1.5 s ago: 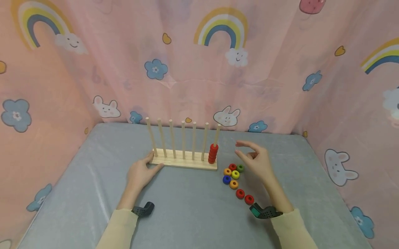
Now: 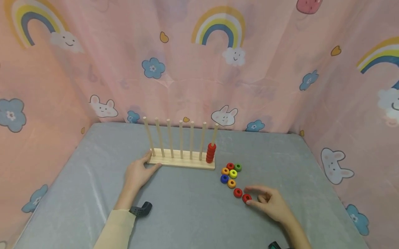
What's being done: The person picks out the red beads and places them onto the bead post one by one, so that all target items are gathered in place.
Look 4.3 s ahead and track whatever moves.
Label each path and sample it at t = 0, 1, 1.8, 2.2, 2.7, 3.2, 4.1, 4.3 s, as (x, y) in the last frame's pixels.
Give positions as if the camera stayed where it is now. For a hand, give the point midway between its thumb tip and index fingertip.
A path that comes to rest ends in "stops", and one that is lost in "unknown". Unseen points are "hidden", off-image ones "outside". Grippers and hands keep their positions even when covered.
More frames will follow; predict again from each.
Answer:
red wooden bead: (247, 199) (247, 198) (251, 186) (251, 179) (243, 159) (232, 149) (230, 138) (226, 133)
right hand: (250, 194) (252, 196) (256, 185) (255, 178) (248, 160) (236, 149) (233, 137) (232, 134)

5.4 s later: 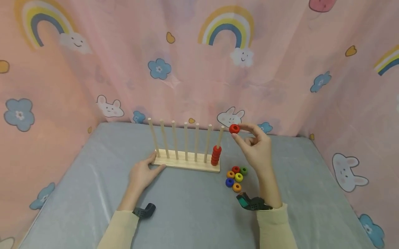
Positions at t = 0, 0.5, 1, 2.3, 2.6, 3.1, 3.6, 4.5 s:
red wooden bead: (234, 129) (231, 127) (228, 126) (222, 127) (222, 128) (221, 128) (221, 132) (218, 145)
right hand: (240, 130) (236, 127) (234, 126) (228, 127) (228, 128) stops

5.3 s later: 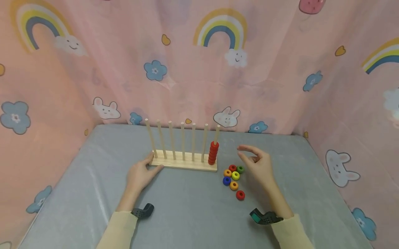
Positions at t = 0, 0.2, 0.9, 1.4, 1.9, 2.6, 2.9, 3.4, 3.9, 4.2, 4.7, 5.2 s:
red wooden bead: (241, 196) (241, 196) (241, 196) (241, 196) (241, 196) (240, 193) (240, 192) (240, 190) (239, 187) (239, 185) (239, 178) (235, 170)
right hand: (243, 150) (245, 158) (243, 186) (244, 193) (244, 195) (245, 193) (244, 191) (244, 190) (243, 187) (243, 185) (243, 179) (240, 171)

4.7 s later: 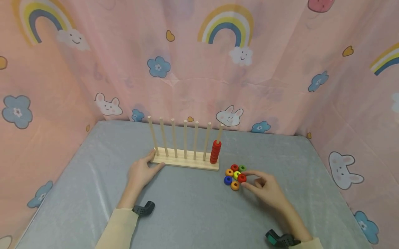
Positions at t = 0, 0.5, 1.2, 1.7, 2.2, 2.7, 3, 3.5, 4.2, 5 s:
red wooden bead: (242, 178) (238, 170) (231, 156) (226, 144) (230, 126) (232, 123) (226, 123) (223, 125) (221, 126) (221, 128)
right hand: (245, 179) (242, 171) (236, 157) (231, 144) (235, 127) (237, 123) (233, 124) (229, 125) (227, 126) (226, 127)

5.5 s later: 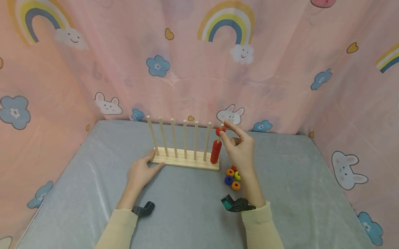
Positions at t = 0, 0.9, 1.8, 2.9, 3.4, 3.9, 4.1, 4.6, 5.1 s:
red wooden bead: (220, 131) (219, 139) stops
green wooden bead: (243, 170) (243, 170) (243, 170) (242, 175) (242, 179) stops
yellow wooden bead: (238, 176) (238, 176) (238, 176) (237, 179) (235, 183) stops
right hand: (227, 127) (244, 126) (247, 158) (244, 165) (241, 168) (241, 168) (241, 167) (239, 168) (242, 164)

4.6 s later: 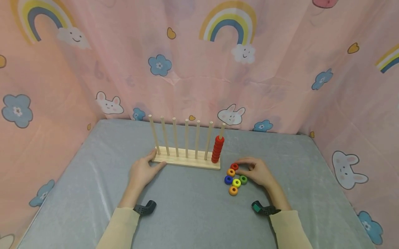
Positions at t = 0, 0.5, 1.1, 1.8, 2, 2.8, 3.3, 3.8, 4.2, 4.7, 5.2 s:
red wooden bead: (234, 167) (238, 163) (238, 163) (238, 162) (240, 160) (244, 152) (246, 151) (246, 150) (247, 150) (246, 151) (243, 152)
right hand: (240, 167) (243, 163) (243, 163) (244, 162) (244, 160) (250, 154) (251, 152) (252, 152) (253, 152) (252, 152) (248, 153)

